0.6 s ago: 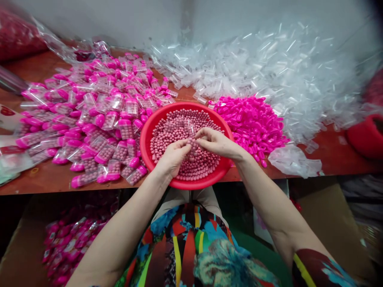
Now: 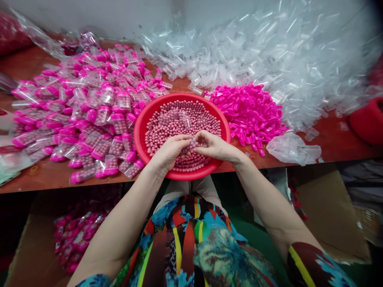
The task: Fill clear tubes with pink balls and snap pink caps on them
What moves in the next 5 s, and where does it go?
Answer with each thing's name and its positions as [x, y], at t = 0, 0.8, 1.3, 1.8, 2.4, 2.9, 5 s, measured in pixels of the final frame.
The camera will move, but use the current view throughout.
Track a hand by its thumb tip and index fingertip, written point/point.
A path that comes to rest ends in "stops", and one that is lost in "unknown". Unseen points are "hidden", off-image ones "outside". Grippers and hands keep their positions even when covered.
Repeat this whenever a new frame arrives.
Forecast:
clear tube of pink balls: [191, 145] [192, 146] [197, 147] [200, 144] [195, 145] [195, 149] hidden
pink flip cap: hidden [239, 133] [240, 126] [198, 129] [194, 134] [194, 137] hidden
left hand: [194, 143]/[196, 140] [196, 138]/[196, 138] [201, 142]/[200, 138] [203, 147]/[205, 137] [200, 142]/[200, 138] [202, 146]/[203, 143] [131, 94]/[128, 96]
right hand: [194, 151]/[195, 145] [237, 130]/[237, 131] [240, 129]/[237, 127] [204, 135]/[201, 130] [202, 140]/[198, 137] [206, 145]/[198, 144] [180, 126]/[185, 109]

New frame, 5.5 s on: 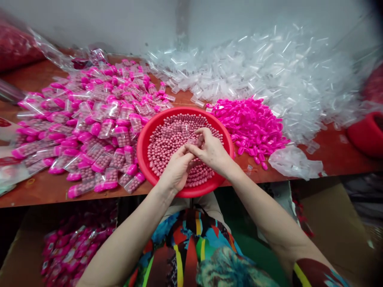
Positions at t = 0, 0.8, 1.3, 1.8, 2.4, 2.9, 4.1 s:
clear tube of pink balls: [193, 143] [192, 155] [199, 154] [204, 160] [202, 161] [203, 159] [193, 152]
left hand: [200, 153]/[199, 147] [190, 151]/[195, 148] [195, 151]/[205, 149] [208, 158]/[210, 152] [208, 156]/[210, 154] [206, 155]/[209, 152] [194, 143]/[196, 144]
right hand: [189, 145]/[194, 135] [205, 164]/[197, 164] [232, 154]/[229, 151] [214, 153]/[211, 150] [213, 156]/[206, 152] [213, 155]/[206, 151] [200, 159]/[195, 164]

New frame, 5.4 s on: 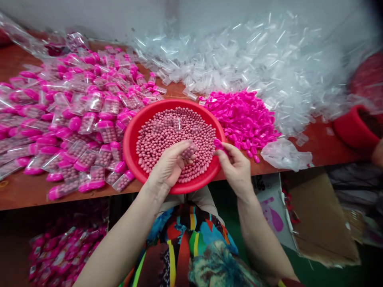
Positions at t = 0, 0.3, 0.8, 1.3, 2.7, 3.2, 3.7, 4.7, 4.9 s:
clear tube of pink balls: [189, 152] [191, 153] [193, 152] [193, 151] [193, 161] [193, 155] hidden hidden hidden
pink flip cap: [218, 145] [202, 146] [192, 139] [192, 137] [201, 154] [200, 148] hidden hidden hidden
clear tube of pink balls: hidden hidden hidden hidden hidden hidden [199, 124] [194, 153] [197, 154]
left hand: [190, 144]/[193, 143] [195, 148]/[193, 143] [196, 149]/[197, 143] [198, 150]/[199, 143] [201, 151]/[199, 154] [198, 148]/[199, 150] unknown
right hand: [220, 153]/[219, 144] [205, 152]/[200, 140] [203, 144]/[197, 139] [203, 144]/[198, 139] [200, 133]/[183, 134] [220, 128]/[192, 124] [198, 128]/[194, 124] [262, 148]/[256, 146] [244, 146]/[242, 144]

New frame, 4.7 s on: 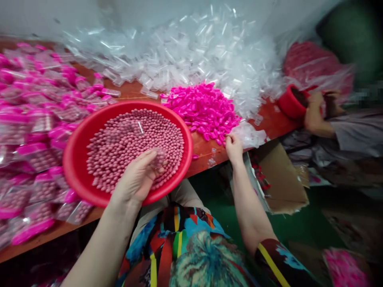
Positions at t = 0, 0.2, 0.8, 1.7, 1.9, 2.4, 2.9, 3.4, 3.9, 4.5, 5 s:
pink flip cap: hidden [213, 138] [188, 131] [156, 144] [154, 144] [156, 145] [158, 147] [153, 145] [150, 147] [155, 150] [159, 150]
left hand: [159, 154]/[162, 150] [160, 153]/[164, 149] [166, 155]/[164, 151] [163, 156]/[161, 150] [162, 156]/[161, 151] [162, 156]/[162, 151] [163, 156]/[163, 152] [158, 154]/[160, 150] [155, 152]/[157, 151] [152, 151]/[155, 152] [161, 156]/[158, 153]
right hand: [226, 136]/[222, 135] [211, 138]/[210, 136] [191, 140]/[189, 132] [165, 150]/[163, 147] [164, 151]/[159, 150] [168, 154]/[160, 153] [168, 154]/[162, 154] [163, 155]/[156, 151] [163, 149]/[156, 151] [163, 157]/[155, 146] [166, 156]/[160, 147]

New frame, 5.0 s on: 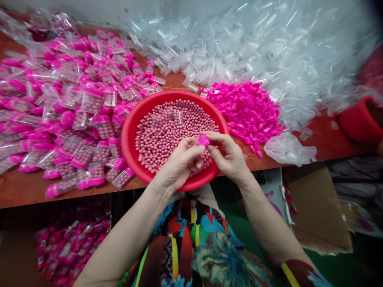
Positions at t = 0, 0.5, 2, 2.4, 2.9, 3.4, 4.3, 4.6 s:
clear tube of pink balls: [178, 118] [178, 118] [177, 114] [179, 130] [191, 154] [188, 148] [198, 150] [196, 152]
pink flip cap: hidden hidden hidden hidden hidden [230, 125] [196, 136] [193, 138]
left hand: [205, 147]/[200, 144] [213, 153]/[209, 163] unknown
right hand: [208, 148]/[204, 138] [210, 147]/[200, 138] [176, 119]/[175, 112] [186, 132]/[187, 129] [196, 159]/[196, 154] [232, 127]/[225, 123] [205, 141]/[204, 140] [203, 144]/[200, 143]

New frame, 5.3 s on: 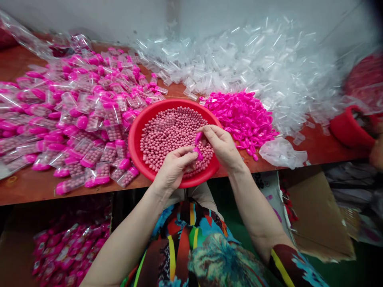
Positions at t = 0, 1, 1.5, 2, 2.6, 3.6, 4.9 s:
clear tube of pink balls: [193, 159] [191, 154] [185, 153] hidden hidden hidden hidden
pink flip cap: [198, 146] [193, 144] [186, 145] hidden hidden hidden hidden
clear tube of pink balls: hidden hidden hidden [161, 125] [186, 146] [197, 147] [195, 152]
pink flip cap: hidden hidden hidden hidden hidden [234, 141] [198, 144]
left hand: [199, 154]/[198, 152] [197, 147]/[195, 142] [191, 143]/[190, 144] [103, 110]/[91, 97] [189, 146]/[192, 143] [201, 144]/[199, 140] [199, 149]/[200, 145]
right hand: [203, 129]/[196, 137] [189, 159]/[193, 138] [180, 155]/[185, 149] [160, 128]/[160, 124] [190, 147]/[186, 143] [235, 143]/[234, 140] [201, 146]/[195, 144]

